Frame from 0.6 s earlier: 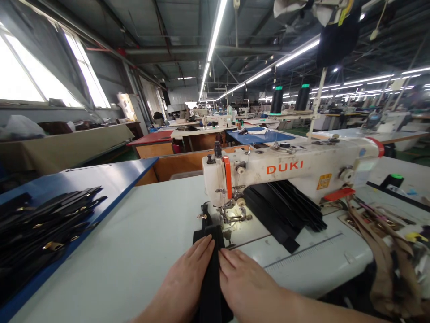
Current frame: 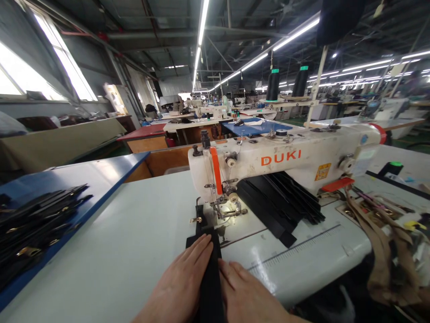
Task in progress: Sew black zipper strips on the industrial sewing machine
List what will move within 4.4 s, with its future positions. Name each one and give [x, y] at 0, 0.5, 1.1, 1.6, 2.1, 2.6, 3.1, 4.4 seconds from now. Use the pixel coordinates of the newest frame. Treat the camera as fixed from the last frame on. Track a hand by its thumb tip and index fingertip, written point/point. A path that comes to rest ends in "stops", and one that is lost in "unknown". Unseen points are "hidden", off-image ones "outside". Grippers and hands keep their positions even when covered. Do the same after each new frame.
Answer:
black zipper strip with fabric: [210, 275] [210, 267] [210, 263] [211, 261] [211, 263] [212, 265] [211, 264] [210, 269]
left hand: [195, 269]/[214, 247] [196, 261]/[216, 240] [199, 263]/[217, 241] [199, 262]/[220, 234] [199, 261]/[223, 235] [195, 260]/[217, 241] [196, 259]/[216, 240] [205, 255]/[216, 241]
right hand: [218, 296]/[198, 278] [218, 287]/[202, 266] [214, 288]/[203, 265] [213, 287]/[201, 269] [213, 289]/[204, 265] [215, 288]/[211, 262] [214, 289]/[211, 263] [215, 270]/[217, 267]

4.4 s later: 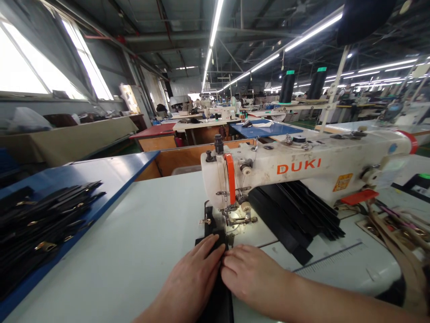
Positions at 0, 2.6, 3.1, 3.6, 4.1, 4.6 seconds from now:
black zipper strip with fabric: [219, 280] [224, 274] [223, 275] [221, 267] [227, 275] [225, 279]
right hand: [224, 281]/[226, 279] outside outside outside/[248, 322] [238, 320]/[240, 309] [227, 305]/[231, 303]

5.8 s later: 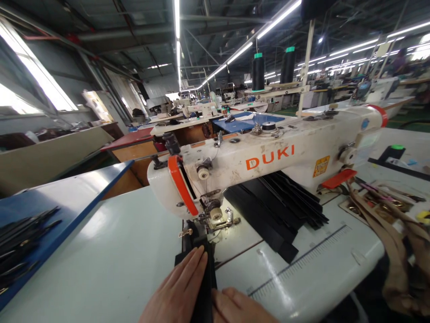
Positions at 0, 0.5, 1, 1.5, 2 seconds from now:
black zipper strip with fabric: [205, 284] [205, 289] [205, 297] [205, 310] [207, 292]
left hand: [189, 295]/[209, 256] [190, 301]/[209, 254] [184, 288]/[211, 261] [197, 281]/[211, 259] [202, 264]/[212, 247]

